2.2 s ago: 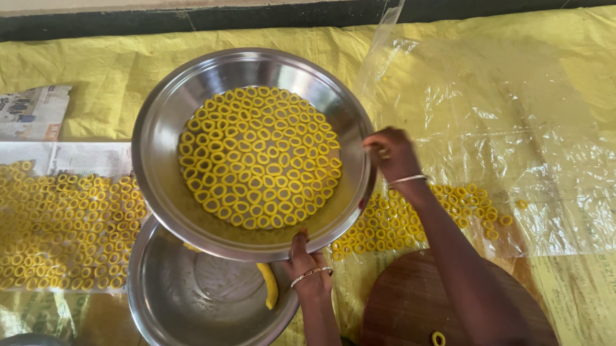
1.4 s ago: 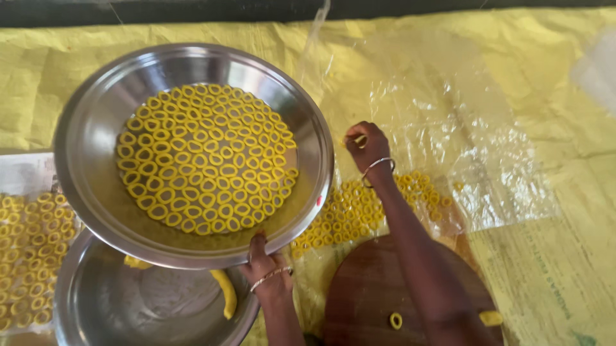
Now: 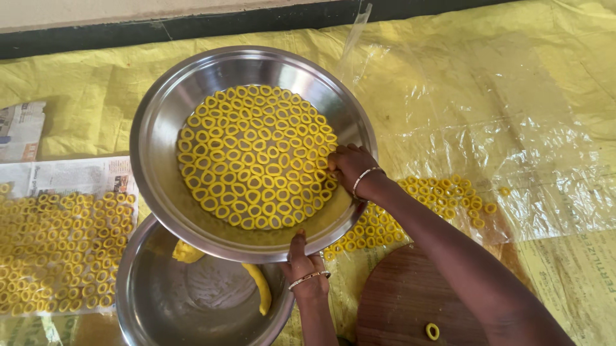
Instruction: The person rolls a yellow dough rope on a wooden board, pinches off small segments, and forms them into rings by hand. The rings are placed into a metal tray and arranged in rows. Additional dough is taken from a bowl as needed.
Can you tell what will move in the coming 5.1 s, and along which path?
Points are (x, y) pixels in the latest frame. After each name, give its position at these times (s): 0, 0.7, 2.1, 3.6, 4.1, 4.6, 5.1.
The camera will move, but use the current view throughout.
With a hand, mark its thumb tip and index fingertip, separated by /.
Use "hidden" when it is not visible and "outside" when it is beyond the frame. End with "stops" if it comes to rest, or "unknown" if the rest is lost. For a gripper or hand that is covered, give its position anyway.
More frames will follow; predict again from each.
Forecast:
yellow dough ring: hidden hidden hidden (330, 185) (392, 166) (393, 169) hidden
left hand: (299, 236)/(280, 227) (298, 235)/(283, 228) (300, 229)/(287, 220) (305, 230)/(294, 222) stops
right hand: (335, 174)/(333, 170) (374, 180)/(375, 173) (393, 140)/(396, 139) (332, 192)/(330, 185) (397, 161)/(398, 160) (391, 176)/(393, 173) (382, 158)/(380, 155)

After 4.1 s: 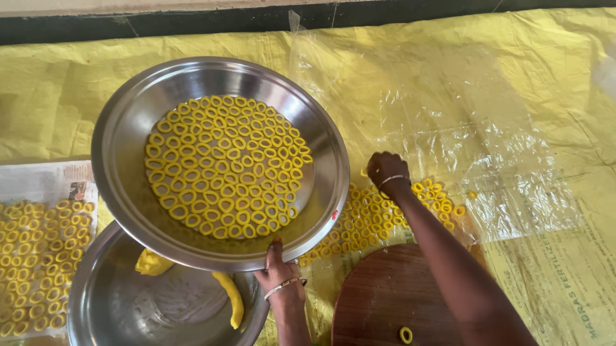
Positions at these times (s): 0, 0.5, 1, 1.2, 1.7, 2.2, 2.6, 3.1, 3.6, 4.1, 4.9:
steel tray of dough rings: (220, 163) (229, 164) (234, 165) (239, 160) (237, 162) (238, 161) (240, 162) (236, 161) (241, 163) stops
yellow dough ring: hidden hidden hidden hidden hidden hidden hidden (362, 147) (369, 142) (380, 176) (375, 176)
right hand: (369, 168)/(371, 166) (365, 182)/(366, 179) (355, 165)/(352, 162) (312, 203)/(310, 197) (327, 179)/(330, 176) (373, 179)/(378, 176) (372, 176)/(376, 172) (384, 163)/(383, 162) (366, 142)/(370, 140) (381, 177)/(379, 174) (376, 176)/(377, 173)

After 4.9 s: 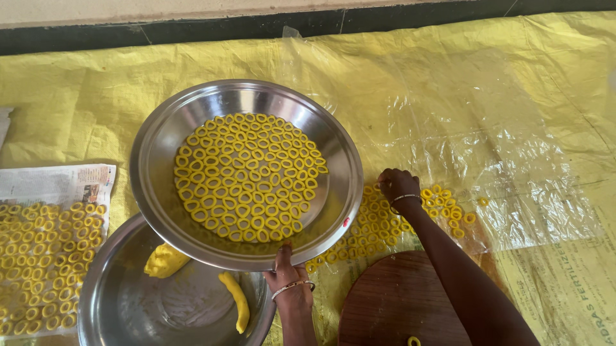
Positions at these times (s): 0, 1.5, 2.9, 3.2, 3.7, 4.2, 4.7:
steel tray of dough rings: (246, 175) (256, 172) (253, 174) (253, 172) (261, 171) (269, 162) (266, 170)
yellow dough ring: hidden hidden hidden (332, 164) (332, 164) (347, 166) hidden
left hand: (286, 247)/(267, 239) (292, 247)/(277, 238) (288, 252)/(272, 241) (289, 251)/(272, 241) (294, 249)/(281, 238) (299, 248)/(281, 236) (294, 251)/(280, 240)
right hand: (380, 185)/(382, 182) (363, 169)/(359, 163) (390, 187)/(390, 183) (390, 187)/(387, 183) (365, 167)/(364, 164) (355, 163)/(353, 160) (403, 185)/(403, 184)

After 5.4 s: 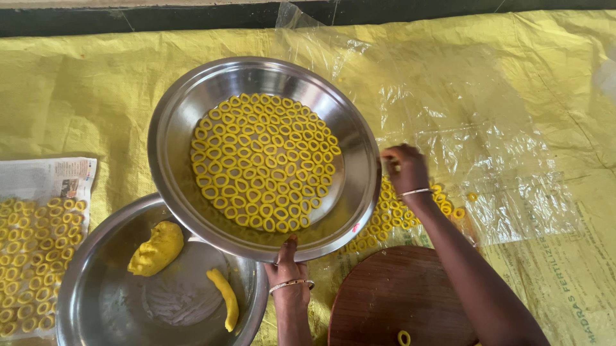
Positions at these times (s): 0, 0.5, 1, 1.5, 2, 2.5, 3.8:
steel tray of dough rings: (265, 159) (282, 152) (269, 161) (276, 157) (286, 152) (286, 159) (299, 160)
yellow dough ring: hidden (346, 167) (411, 176) (410, 173) hidden hidden hidden
left hand: (294, 242)/(269, 232) (302, 241)/(280, 231) (294, 241)/(273, 230) (296, 240)/(278, 227) (304, 240)/(289, 228) (301, 242)/(288, 228) (309, 243)/(293, 228)
right hand: (383, 162)/(380, 158) (346, 166)/(350, 162) (405, 176)/(408, 176) (406, 174)/(409, 171) (346, 187)/(345, 179) (419, 176)/(420, 175) (367, 188)/(364, 182)

